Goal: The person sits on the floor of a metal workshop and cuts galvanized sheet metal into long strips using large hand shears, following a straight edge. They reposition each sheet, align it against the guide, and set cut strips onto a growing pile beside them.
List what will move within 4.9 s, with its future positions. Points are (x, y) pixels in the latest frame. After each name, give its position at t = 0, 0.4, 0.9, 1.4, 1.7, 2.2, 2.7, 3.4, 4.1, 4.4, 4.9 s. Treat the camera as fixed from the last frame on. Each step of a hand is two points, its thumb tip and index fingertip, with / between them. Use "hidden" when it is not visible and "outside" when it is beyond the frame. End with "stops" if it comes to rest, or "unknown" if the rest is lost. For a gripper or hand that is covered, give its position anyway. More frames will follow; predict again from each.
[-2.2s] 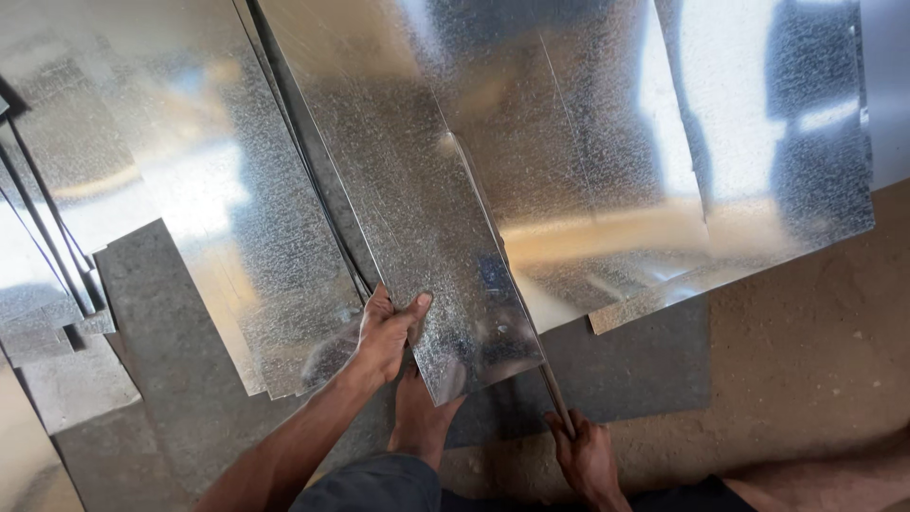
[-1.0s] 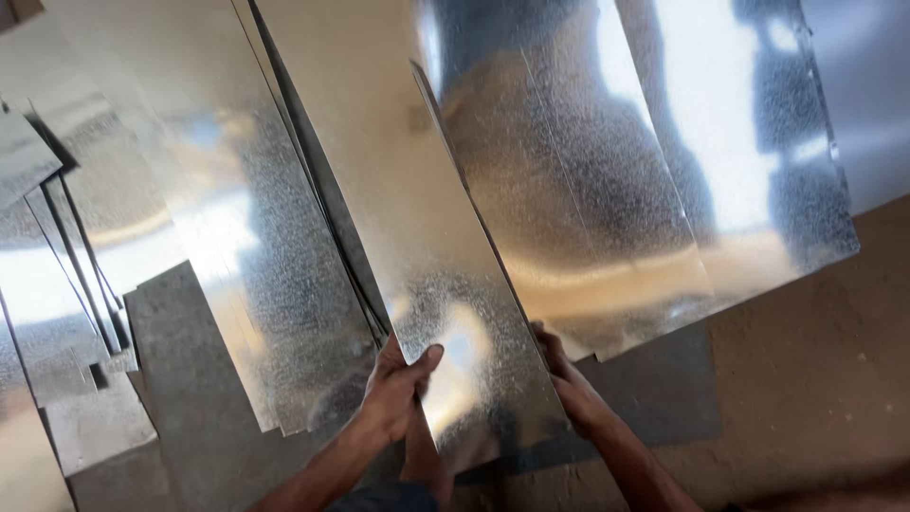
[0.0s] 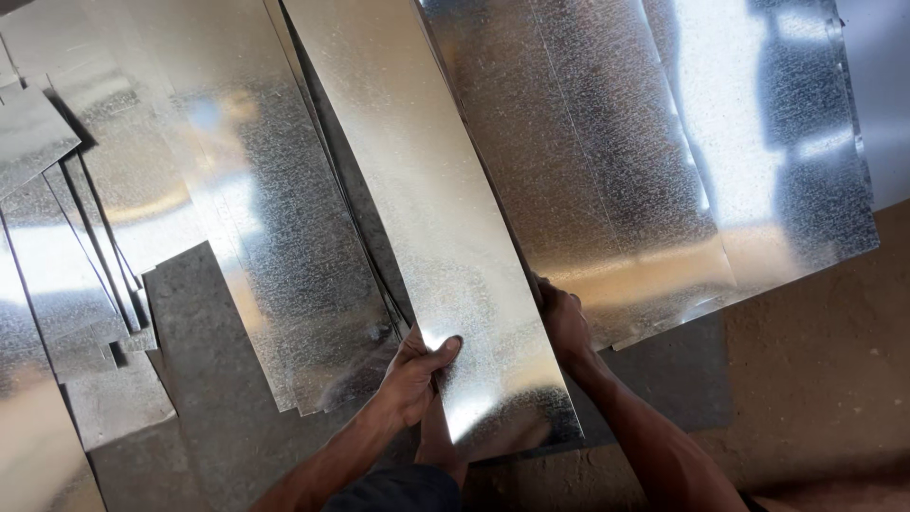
large metal hand shears: (495, 192) hidden hidden hidden (554, 348) (525, 406) stops
long galvanized metal strip: (438, 220) (437, 225) (427, 216) (429, 207) (461, 147) (265, 185) (243, 209) stops
galvanized metal sheet: (590, 156) (590, 156) (590, 156) (590, 156) (590, 156) (590, 156) (604, 216) (564, 264) (525, 179) (463, 121) (462, 121)
left hand: (455, 343)/(457, 316) (455, 349)/(455, 319) (455, 350)/(454, 316) (455, 344)/(450, 318) (422, 282)/(414, 263) (292, 325)/(270, 315) (469, 411)/(463, 393) (390, 339)/(361, 304) (467, 318)/(473, 314) (432, 273)/(432, 267) (439, 271)/(438, 275)
right hand: (529, 300)/(534, 282) (507, 247)/(521, 222) (489, 229)/(495, 219) (495, 213)/(499, 200) (546, 297)/(554, 287) (547, 380)/(565, 374) (614, 356)/(615, 346) (520, 375)/(506, 391) (616, 333)/(604, 334) (703, 437)/(694, 423) (775, 432)/(836, 414)

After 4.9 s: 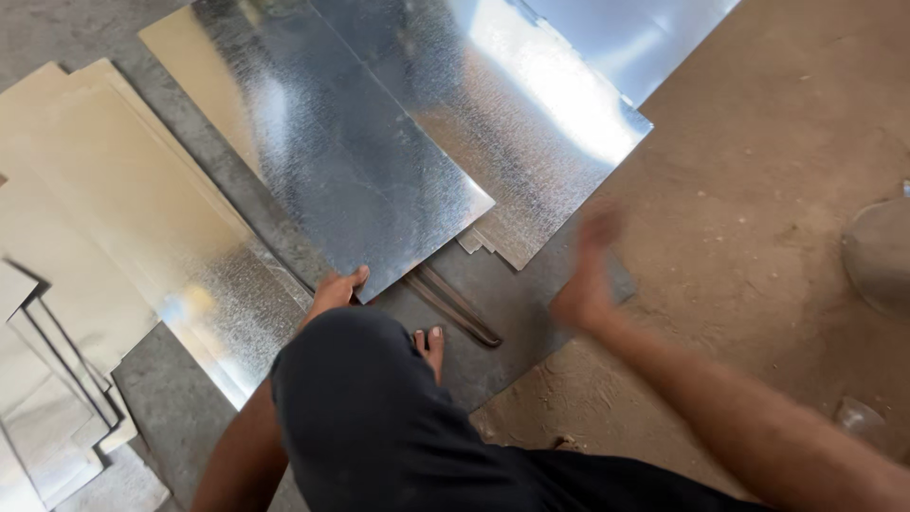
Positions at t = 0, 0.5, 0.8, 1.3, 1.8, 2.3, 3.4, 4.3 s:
large metal hand shears: (452, 304) (411, 268) (435, 260) (495, 305) (487, 305) (463, 283) stops
galvanized metal sheet: (320, 135) (343, 142) (339, 144) (349, 167) (364, 167) (362, 169) (349, 150) (355, 173)
left hand: (364, 264)/(368, 271) (349, 252)/(352, 249) (344, 255)/(351, 252) (346, 257)/(341, 250) (350, 263)/(344, 258) (352, 266)/(349, 258) (363, 271)/(353, 266) (372, 284)/(360, 279)
right hand: (618, 235)/(645, 205) (441, 316)/(448, 278) (465, 298)/(471, 266) (573, 399)/(571, 375) (557, 396)/(555, 399) (525, 366)/(526, 367) (539, 370)/(547, 380) (551, 378)/(555, 383)

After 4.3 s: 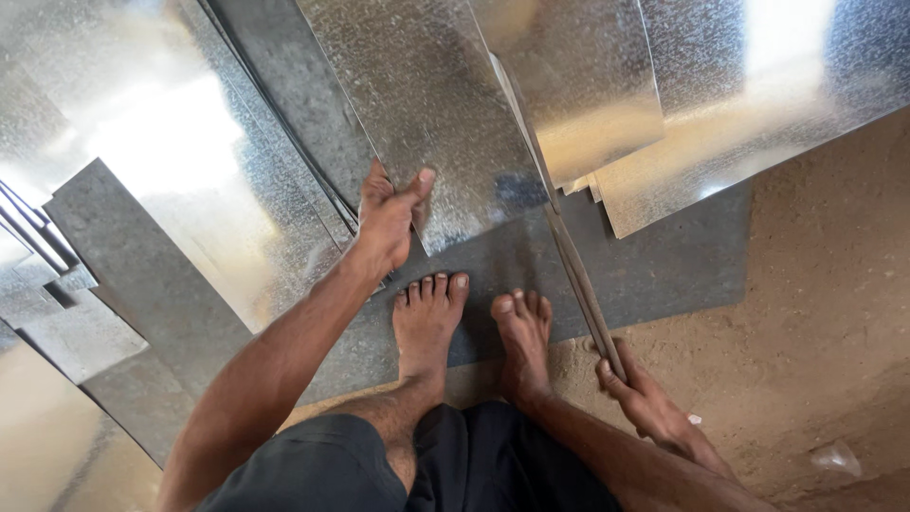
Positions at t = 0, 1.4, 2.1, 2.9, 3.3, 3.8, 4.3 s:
large metal hand shears: (553, 213) (539, 142) (507, 45) (506, 48) hidden hidden hidden
galvanized metal sheet: (498, 92) outside stops
long galvanized metal strip: hidden (431, 126) (441, 120) (422, 94) (412, 76) (405, 80) (402, 75)
left hand: (433, 181)/(418, 163) (443, 203)/(431, 181) (450, 217)/(444, 196) (439, 204)/(437, 181) (438, 195)/(437, 174) (437, 200)/(431, 174) (429, 215)/(419, 170)
right hand: (600, 362)/(598, 355) (596, 321)/(596, 305) (577, 256)/(584, 212) (538, 174)/(547, 133) (529, 166)/(531, 154) (502, 99)/(508, 93) (464, 4)/outside

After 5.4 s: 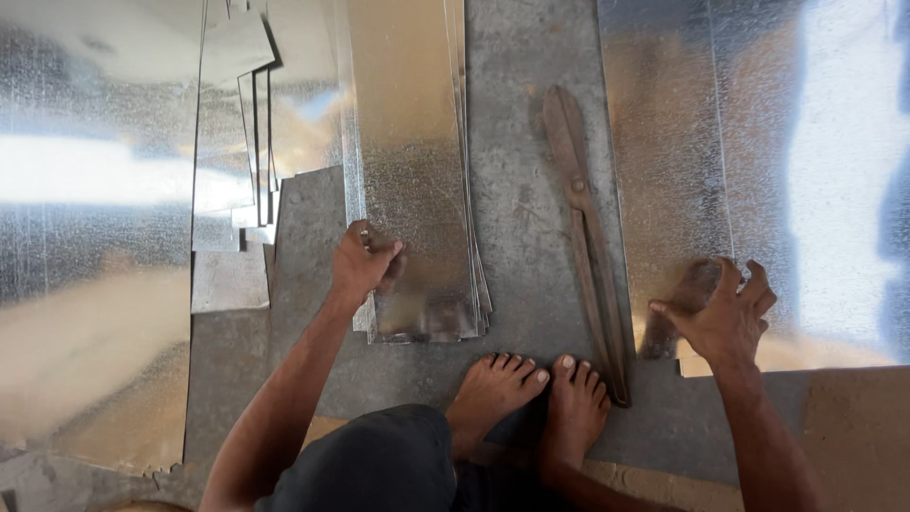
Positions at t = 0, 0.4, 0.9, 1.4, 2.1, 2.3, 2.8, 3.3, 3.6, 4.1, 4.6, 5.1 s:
large metal hand shears: (586, 235) (586, 235) (586, 235) (586, 235) (586, 235) (586, 235) (586, 235) (586, 235) (586, 235) (631, 342) (641, 337) (640, 325)
galvanized metal sheet: (665, 171) (686, 232) (436, 218) (417, 168) (437, 149) stops
long galvanized metal strip: (408, 164) (416, 214) hidden hidden hidden hidden hidden hidden hidden hidden hidden hidden
galvanized metal sheet: (810, 185) (810, 185) (810, 185) (784, 263) (771, 241) (764, 238) (767, 237) (788, 257) (737, 210) (662, 174) (681, 170) (661, 195)
left hand: (397, 243)/(368, 221) (480, 258)/(465, 208) (398, 245)/(388, 231) (372, 264)/(360, 252) (561, 296)/(569, 272) (568, 313)/(576, 292) (571, 319)/(578, 301) (587, 297)/(596, 290) (596, 291)/(598, 291) (539, 286)/(538, 290) (550, 200)/(551, 202) (537, 230)/(532, 225)
right hand: (662, 308)/(730, 267) (747, 265)/(747, 284) (710, 314)/(781, 300) (800, 348)/(875, 373) (870, 376)/(867, 378) (862, 367)/(864, 380) (880, 382)/(874, 386) (868, 393)/(866, 401) (720, 374)/(706, 371) (599, 365)/(632, 345) (605, 415)/(617, 401) (570, 389)/(573, 379)

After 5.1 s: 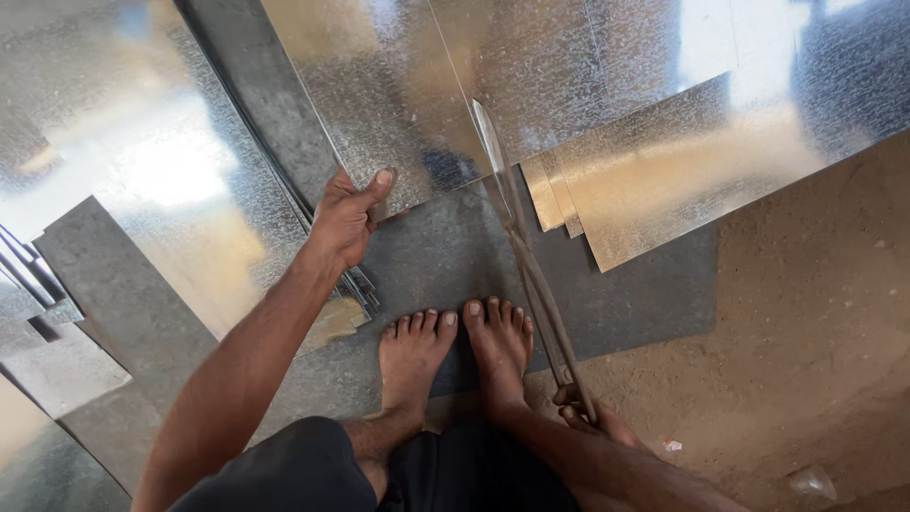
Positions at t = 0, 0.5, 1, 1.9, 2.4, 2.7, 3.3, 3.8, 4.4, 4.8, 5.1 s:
large metal hand shears: (520, 249) (518, 253) (520, 255) (513, 237) (509, 215) (509, 223) (497, 196) (470, 136) (464, 107) (452, 83) (461, 101)
galvanized metal sheet: (505, 78) (515, 89) (511, 72) (500, 81) (492, 73) (497, 97) (562, 60) stops
long galvanized metal strip: hidden hidden hidden hidden hidden hidden (387, 160) (394, 177) (383, 162) (382, 152) (380, 148)
left hand: (385, 172)/(381, 163) (384, 176)/(384, 162) (385, 168)/(377, 149) (403, 215)/(394, 196) (414, 250)/(410, 228) (396, 209)/(386, 195) (420, 261)/(417, 240) (428, 287)/(422, 266) (426, 287)/(421, 262) (426, 287)/(424, 264) (415, 280)/(414, 259)
right hand: (483, 322)/(484, 310) (479, 326)/(478, 312) (479, 324)/(479, 310) (560, 383)/(571, 396) (559, 368)/(559, 349) (557, 371)/(569, 380) (545, 350)/(553, 341) (549, 328)/(553, 290) (528, 294)/(530, 258) (518, 264)/(519, 240) (493, 223)/(497, 195)

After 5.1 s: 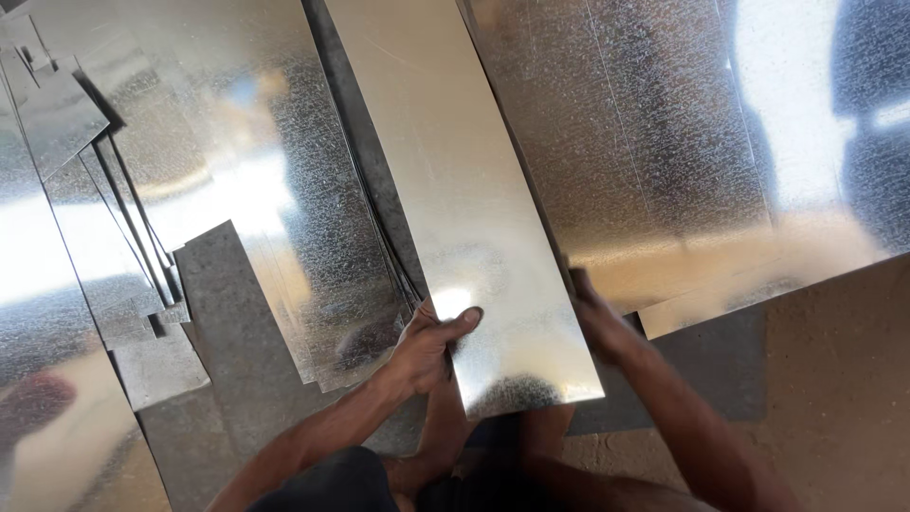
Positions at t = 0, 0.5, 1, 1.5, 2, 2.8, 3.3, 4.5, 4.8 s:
large metal hand shears: (529, 178) (522, 176) (516, 133) (555, 218) (590, 296) (590, 296) (590, 296) (592, 350) (577, 302)
galvanized metal sheet: (640, 149) (640, 149) (640, 149) (640, 149) (640, 149) (690, 219) (698, 291) (517, 127) (541, 135)
long galvanized metal strip: (466, 206) (458, 203) (458, 193) (471, 218) (456, 173) (301, 188) (309, 186) stops
left hand: (475, 320)/(476, 302) (476, 319)/(483, 303) (477, 322)/(478, 294) (483, 318)/(484, 303) (451, 294)/(436, 293) (307, 300)/(299, 284) (463, 278)/(498, 280) (452, 180)/(442, 158) (468, 209)/(453, 196)
right hand: (547, 280)/(551, 258) (532, 260)/(542, 249) (515, 170)/(533, 169) (495, 136)/(498, 133) (538, 236)/(562, 221) (623, 333)/(612, 337) (586, 341)/(578, 354) (522, 369)/(521, 352) (594, 449)/(584, 441)

